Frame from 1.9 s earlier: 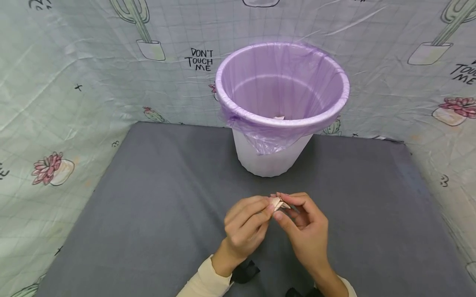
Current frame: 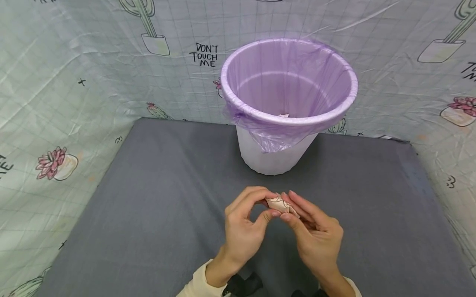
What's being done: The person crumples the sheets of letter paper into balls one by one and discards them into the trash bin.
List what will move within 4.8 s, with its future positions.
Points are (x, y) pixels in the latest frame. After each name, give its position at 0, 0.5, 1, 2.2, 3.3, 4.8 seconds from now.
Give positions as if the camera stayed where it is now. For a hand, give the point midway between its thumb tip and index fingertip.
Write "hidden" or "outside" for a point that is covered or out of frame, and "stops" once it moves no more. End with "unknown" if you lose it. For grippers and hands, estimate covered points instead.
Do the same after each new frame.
cream patterned letter paper: (281, 205) (279, 205) (278, 202) (287, 205) (282, 202) (288, 222)
left hand: (279, 205) (278, 204) (275, 192) (282, 211) (283, 206) (281, 227)
right hand: (289, 206) (286, 201) (288, 192) (285, 205) (289, 208) (291, 229)

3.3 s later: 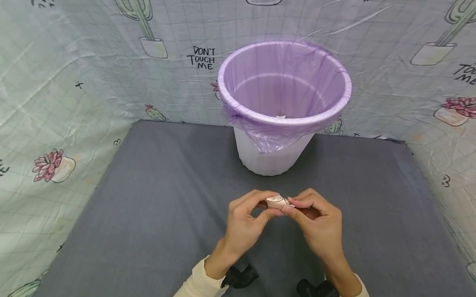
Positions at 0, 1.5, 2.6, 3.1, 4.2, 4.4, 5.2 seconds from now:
cream patterned letter paper: (279, 202) (284, 222) (281, 230) (287, 211) (268, 203) stops
left hand: (280, 206) (277, 226) (275, 226) (282, 216) (272, 205) (271, 204) (273, 208)
right hand: (286, 208) (287, 228) (285, 243) (291, 226) (274, 220) (275, 220) (277, 227)

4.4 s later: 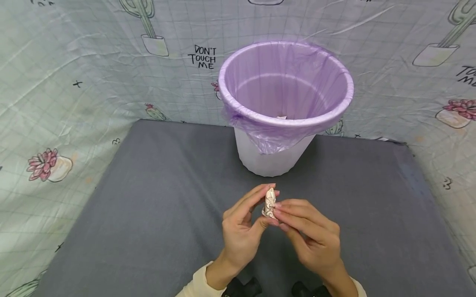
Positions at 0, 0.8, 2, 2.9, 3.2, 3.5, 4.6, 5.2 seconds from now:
cream patterned letter paper: (269, 204) (269, 206) (265, 211) (273, 216) (276, 216) (274, 208) (275, 222) (272, 205)
left hand: (272, 205) (275, 209) (269, 216) (271, 218) (274, 219) (274, 213) (268, 222) (269, 204)
right hand: (277, 222) (279, 228) (276, 209) (277, 220) (279, 221) (278, 213) (277, 230) (273, 216)

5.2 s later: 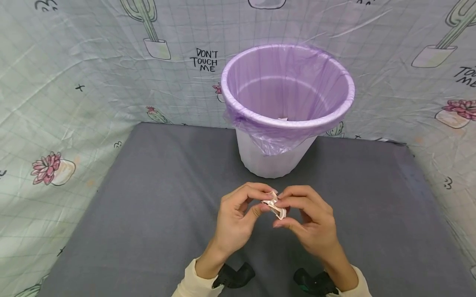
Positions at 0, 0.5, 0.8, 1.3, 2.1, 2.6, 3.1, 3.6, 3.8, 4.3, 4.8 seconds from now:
cream patterned letter paper: (275, 206) (276, 200) (279, 200) (277, 194) (279, 197) (279, 195) (283, 206) (286, 220) (284, 216) (282, 212) (286, 213)
left hand: (271, 205) (271, 199) (272, 201) (270, 194) (272, 195) (273, 202) (276, 211) (277, 225) (275, 225) (277, 220) (281, 221)
right hand: (276, 217) (279, 205) (283, 203) (279, 196) (280, 198) (286, 199) (289, 214) (291, 228) (283, 214) (277, 211) (277, 210)

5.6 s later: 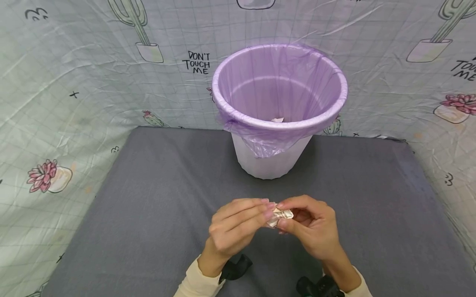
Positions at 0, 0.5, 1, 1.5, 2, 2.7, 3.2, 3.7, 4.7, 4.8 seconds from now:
cream patterned letter paper: (280, 215) (279, 214) (281, 216) (281, 212) (300, 200) (316, 181) (329, 160) (348, 127) (326, 75) (323, 71)
left hand: (271, 218) (274, 212) (273, 220) (279, 218) (256, 186) (217, 115) (233, 107) (232, 109) stops
right hand: (279, 217) (281, 214) (282, 214) (286, 213) (307, 203) (325, 182) (340, 160) (359, 123) (331, 65) (327, 61)

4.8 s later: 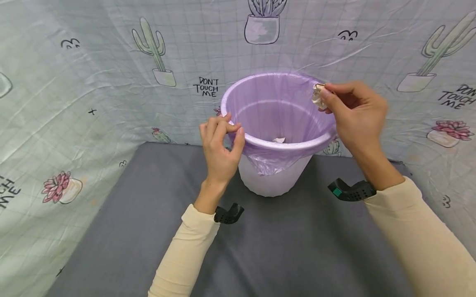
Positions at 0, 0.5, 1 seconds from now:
cream patterned letter paper: (320, 97) (309, 92) (299, 99)
right hand: (324, 88) (307, 82) (301, 83)

